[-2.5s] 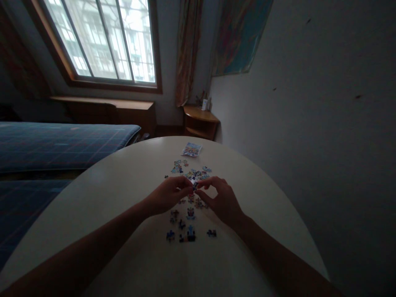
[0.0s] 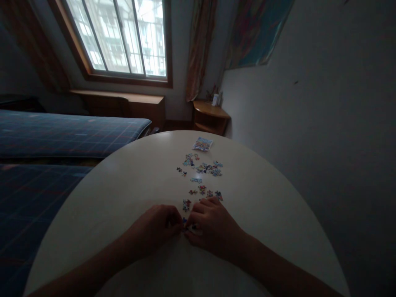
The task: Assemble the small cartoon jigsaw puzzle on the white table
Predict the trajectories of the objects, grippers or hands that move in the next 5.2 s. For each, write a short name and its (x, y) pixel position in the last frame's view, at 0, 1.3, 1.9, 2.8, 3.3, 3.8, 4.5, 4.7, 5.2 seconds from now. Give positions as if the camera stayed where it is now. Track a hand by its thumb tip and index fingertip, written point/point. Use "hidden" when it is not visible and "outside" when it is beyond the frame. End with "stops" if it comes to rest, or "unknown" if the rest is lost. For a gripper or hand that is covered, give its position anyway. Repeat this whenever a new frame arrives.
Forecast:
black and white cartoon jigsaw piece: (179, 170) (179, 170) (179, 170) (179, 170) (179, 171) (179, 173) (204, 173) (207, 176) (212, 178)
left hand: (181, 226)/(179, 229) (181, 230)/(182, 232) (179, 206)/(182, 207) (179, 170)/(179, 169) (176, 171)/(178, 171) (175, 173)/(176, 174) (204, 179)/(201, 180) (207, 181)/(203, 180) (208, 180)/(206, 182)
right hand: (186, 234)/(188, 227) (185, 228)/(189, 231) (188, 221)/(193, 217) (225, 175)/(224, 172) (225, 175)/(224, 172) (225, 175)/(224, 172) (207, 184)/(207, 175) (207, 184)/(205, 176) (211, 184)/(207, 176)

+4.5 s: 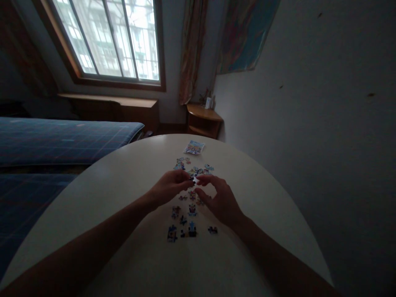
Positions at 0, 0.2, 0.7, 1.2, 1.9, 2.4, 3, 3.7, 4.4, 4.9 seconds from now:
black and white cartoon jigsaw piece: (192, 177) (195, 180) (199, 182) (199, 184) (200, 184) (200, 185) (200, 189) (198, 187) stops
left hand: (194, 183)/(191, 184) (196, 185)/(193, 184) (197, 185)/(196, 187) (197, 188)/(196, 187) (197, 189)/(196, 189) (197, 189)/(195, 189) (199, 187)/(196, 193) (197, 184)/(197, 189) (197, 182)/(197, 190) (194, 193)/(197, 188)
right hand: (197, 189)/(196, 179) (197, 189)/(194, 180) (200, 189)/(196, 181) (202, 189)/(196, 180) (201, 189)/(197, 181) (202, 189)/(196, 181) (194, 197)/(206, 192) (202, 191)/(203, 189) (202, 191)/(204, 190) (199, 193)/(201, 191)

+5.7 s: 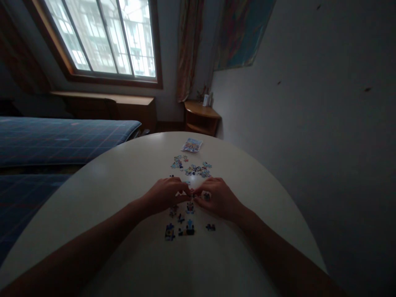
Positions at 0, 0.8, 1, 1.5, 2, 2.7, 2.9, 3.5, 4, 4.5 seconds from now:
right hand: (195, 199)/(193, 196) (198, 199)/(193, 200) (199, 199)/(194, 201) (199, 201)/(195, 202) (199, 201)/(195, 201) (194, 202)/(193, 203) (191, 208)/(192, 202) (191, 204)/(191, 200) (193, 203)/(191, 202) (195, 205)/(191, 207)

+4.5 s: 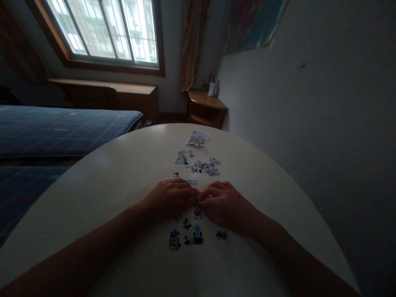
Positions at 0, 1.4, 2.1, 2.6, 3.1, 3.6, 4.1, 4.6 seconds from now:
left hand: (193, 200)/(199, 199) (184, 197)/(185, 196) (176, 218)/(179, 203) (176, 181)/(179, 176) (177, 183)/(181, 174) stops
right hand: (202, 208)/(197, 210) (202, 210)/(197, 208) (207, 206)/(205, 205) (214, 184)/(211, 181) (210, 183)/(206, 172) (195, 157)/(195, 157) (188, 157)/(190, 155) (191, 159)/(195, 155)

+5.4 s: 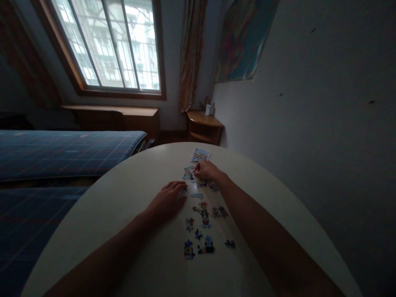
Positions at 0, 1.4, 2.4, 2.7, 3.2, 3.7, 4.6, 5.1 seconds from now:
pink and yellow cartoon jigsaw piece: (195, 171) (208, 204) (199, 211) stops
left hand: (184, 196)/(189, 187) (207, 215)/(205, 208) (195, 211)/(193, 213) (196, 212)/(194, 214) (197, 213)/(195, 215) (198, 215)/(201, 215) (193, 209)/(192, 214) (194, 209)/(196, 209)
right hand: (195, 175)/(195, 172) (208, 204)/(208, 200) (207, 228)/(203, 215) (207, 229)/(203, 219) (208, 230)/(204, 221) (208, 230)/(202, 220) stops

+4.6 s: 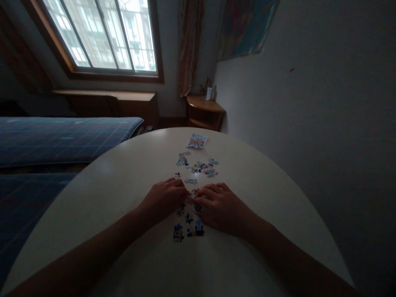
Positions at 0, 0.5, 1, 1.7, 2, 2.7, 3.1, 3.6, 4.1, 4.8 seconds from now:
left hand: (186, 194)/(185, 198) (187, 194)/(189, 194) (185, 192)/(186, 193) (183, 194)/(186, 193) (188, 194)/(189, 196) (187, 195)/(190, 197) (188, 197)/(190, 199) (186, 194)/(189, 195) (180, 187)/(184, 180) (181, 185)/(185, 181)
right hand: (199, 213)/(191, 203) (200, 213)/(191, 203) (199, 215)/(192, 202) (199, 212)/(196, 197) (199, 213)/(196, 199) (199, 212)/(195, 199) (199, 212)/(195, 199) (198, 212)/(195, 199) (213, 188)/(209, 180) (220, 181)/(218, 170)

